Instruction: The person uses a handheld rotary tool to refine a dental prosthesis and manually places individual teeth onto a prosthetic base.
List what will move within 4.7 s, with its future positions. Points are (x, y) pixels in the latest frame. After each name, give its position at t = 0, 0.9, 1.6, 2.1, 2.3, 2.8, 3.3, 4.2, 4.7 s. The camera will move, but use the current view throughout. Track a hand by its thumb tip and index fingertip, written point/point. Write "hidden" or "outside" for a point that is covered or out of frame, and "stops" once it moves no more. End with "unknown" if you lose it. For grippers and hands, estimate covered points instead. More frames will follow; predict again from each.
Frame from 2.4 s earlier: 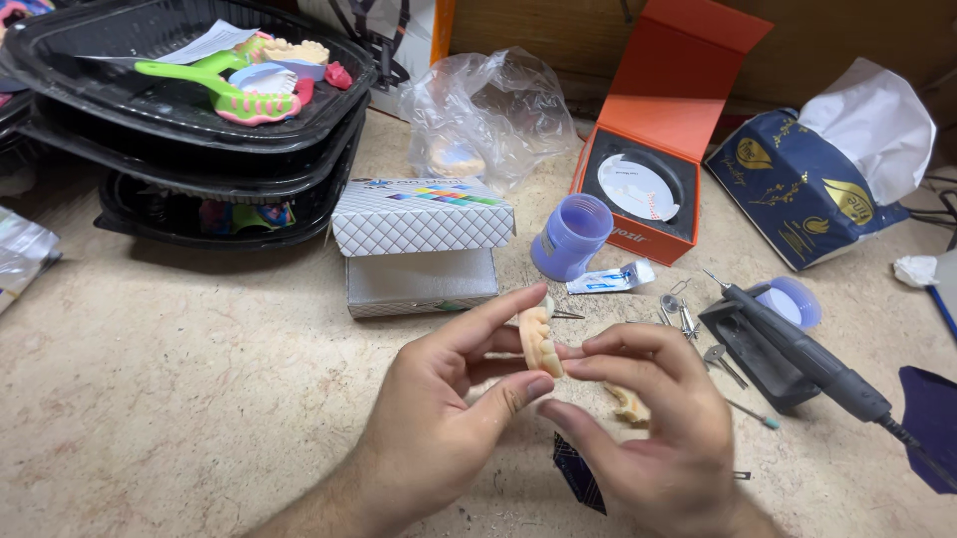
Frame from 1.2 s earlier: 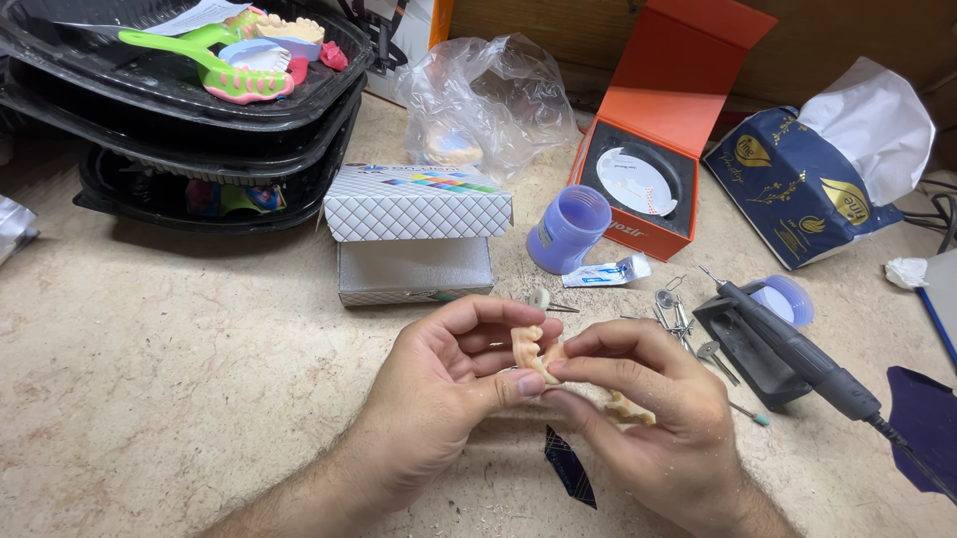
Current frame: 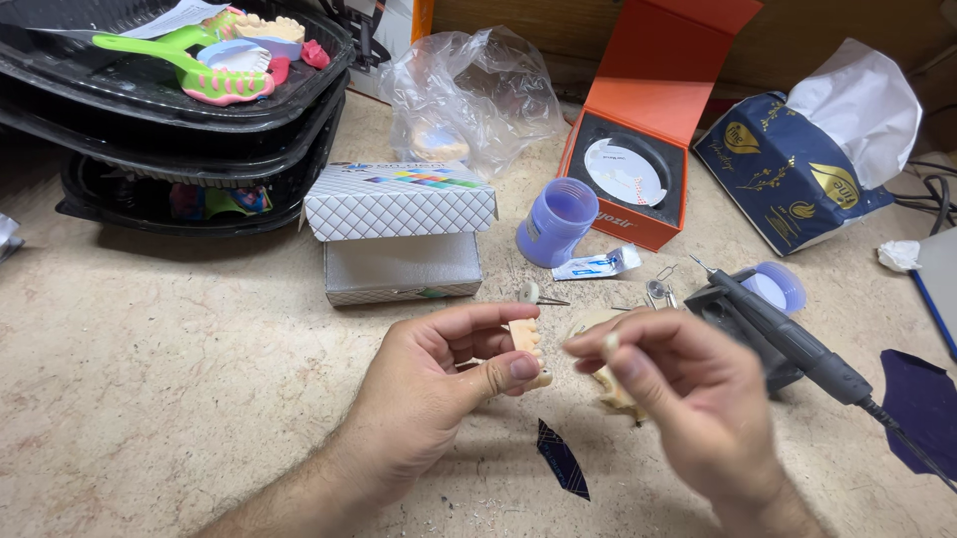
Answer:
peach dental arch model: (526, 348) (527, 333) (527, 355) (471, 360) (471, 353) (470, 322) stops
small white tooth crown: (610, 342) hidden hidden (547, 357) stops
small white tooth crown: hidden hidden (550, 378) (596, 318) (564, 355) (583, 398) (550, 359) (502, 301) hidden
left hand: (532, 363)/(540, 312) (527, 355)/(537, 295) (534, 369)/(534, 323) (486, 390)/(480, 361) (527, 370)/(539, 330) (565, 424)/(574, 400) (561, 416)/(556, 411) (504, 329)/(519, 299) (538, 350)/(555, 320)
right hand: (619, 358)/(606, 342) (543, 390)/(551, 363) (557, 394)/(558, 369) (607, 338)/(591, 322) (578, 370)/(561, 361) (589, 406)/(572, 401) (566, 429)/(558, 408) (777, 260)/(791, 240) (558, 354)/(537, 329)

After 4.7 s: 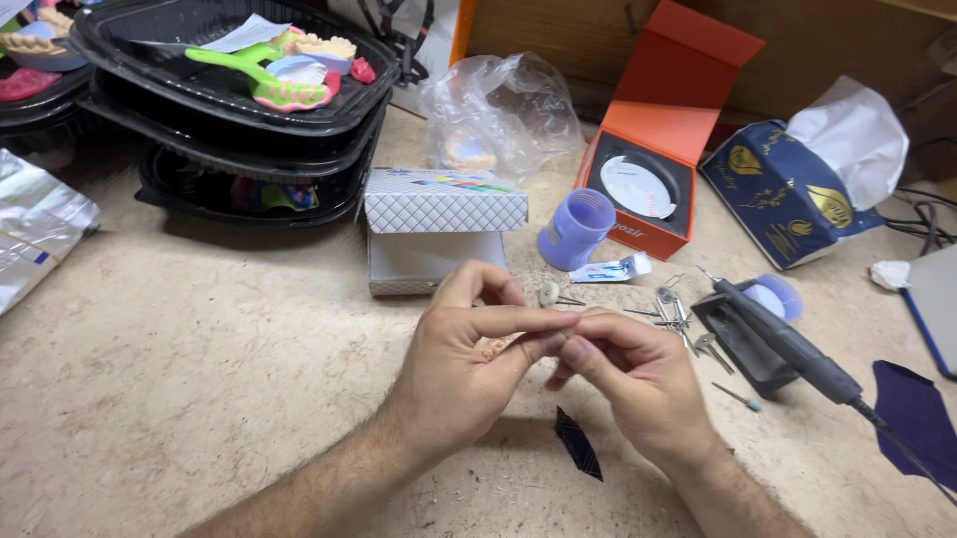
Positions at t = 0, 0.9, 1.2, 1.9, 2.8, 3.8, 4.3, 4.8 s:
peach dental arch model: (490, 348) (499, 344) (490, 366) (542, 326) (517, 299) (513, 308) (534, 334) (536, 334)
small white tooth crown: (558, 349) (558, 349) (558, 349) (558, 349) (558, 349) (561, 313) hidden hidden
small white tooth crown: hidden hidden (507, 361) (566, 325) hidden hidden hidden hidden
left hand: (552, 340)/(568, 312) (474, 377)/(468, 367) (480, 369)/(491, 355) (547, 341)/(544, 309) (533, 319)/(523, 245) (544, 337)/(522, 260) (561, 367)/(547, 303) (557, 364)/(547, 303)
right hand: (568, 347)/(548, 324) (505, 388)/(497, 361) (515, 379)/(507, 354) (554, 350)/(565, 320) (569, 354)/(568, 341) (577, 309)/(572, 279) (577, 323)/(574, 297) (567, 332)/(558, 301)

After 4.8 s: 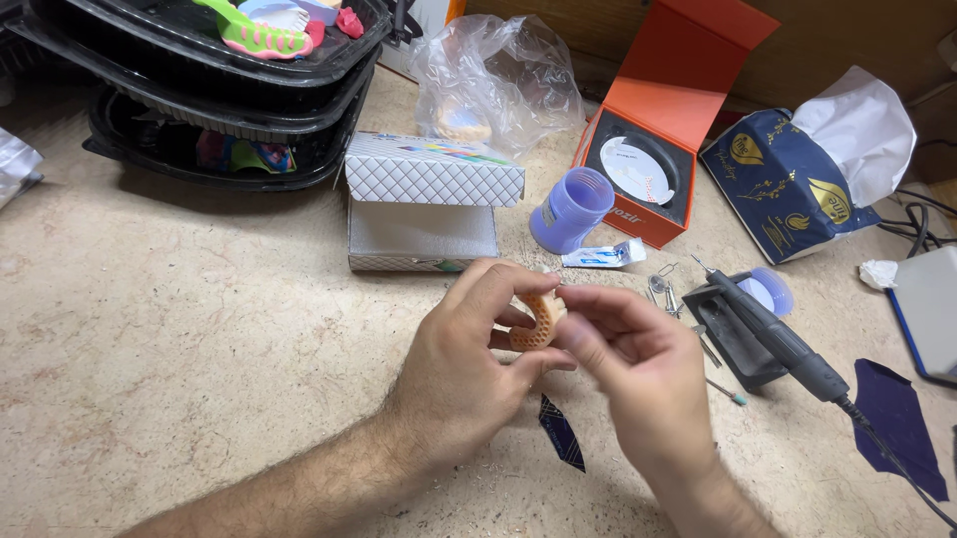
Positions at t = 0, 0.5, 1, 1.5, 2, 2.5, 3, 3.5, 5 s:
peach dental arch model: (540, 324) (555, 321) (553, 338) (575, 338) (574, 337) (579, 335) (576, 333) (560, 309) (558, 324)
left hand: (560, 358)/(554, 292) (556, 348)/(557, 297) (560, 359)/(574, 330) (548, 354)/(575, 326) (549, 351)/(578, 325) (558, 364)/(578, 319) (560, 350)/(576, 320) (556, 322)/(558, 282) (544, 349)/(553, 293)
right hand: (572, 325)/(563, 292) (561, 340)/(565, 304) (570, 371)/(577, 308) (576, 366)/(589, 312) (575, 367)/(584, 315) (582, 362)/(590, 306) (578, 362)/(585, 311) (586, 329)/(578, 280) (589, 343)/(582, 291)

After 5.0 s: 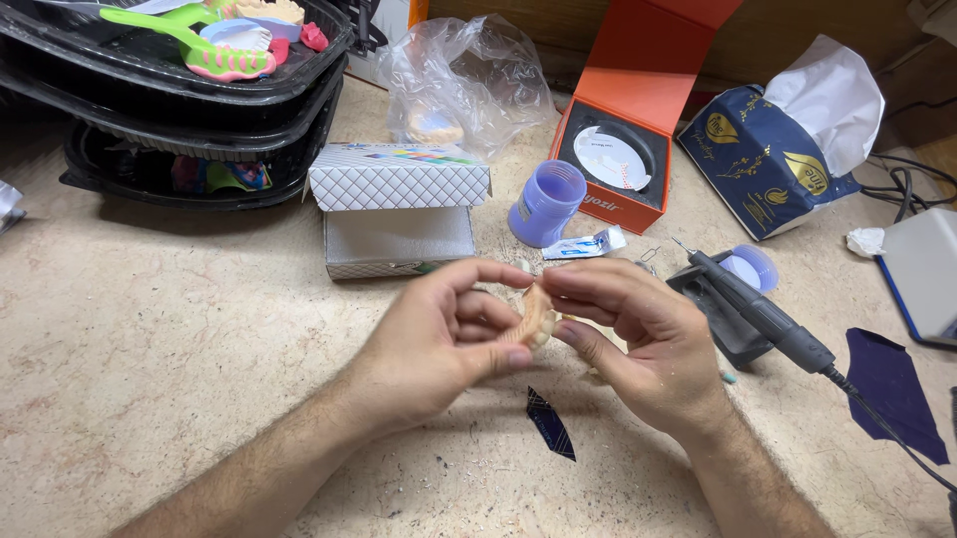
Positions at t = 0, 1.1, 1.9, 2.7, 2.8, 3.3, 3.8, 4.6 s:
peach dental arch model: (532, 317) (529, 317) (529, 309) (499, 287) (494, 277) (526, 300) (522, 296) (513, 317)
left hand: (521, 342)/(528, 287) (524, 346)/(533, 274) (531, 349)/(537, 270) (512, 323)/(516, 243) (510, 312)/(517, 234) (511, 304)/(539, 254) (511, 301)/(537, 261) (531, 355)/(518, 265)
right hand: (563, 333)/(552, 283) (566, 340)/(558, 328) (580, 321)/(584, 301) (630, 286)/(595, 290) (597, 311)/(625, 255) (558, 334)/(557, 307) (551, 334)/(551, 306) (557, 337)/(547, 303)

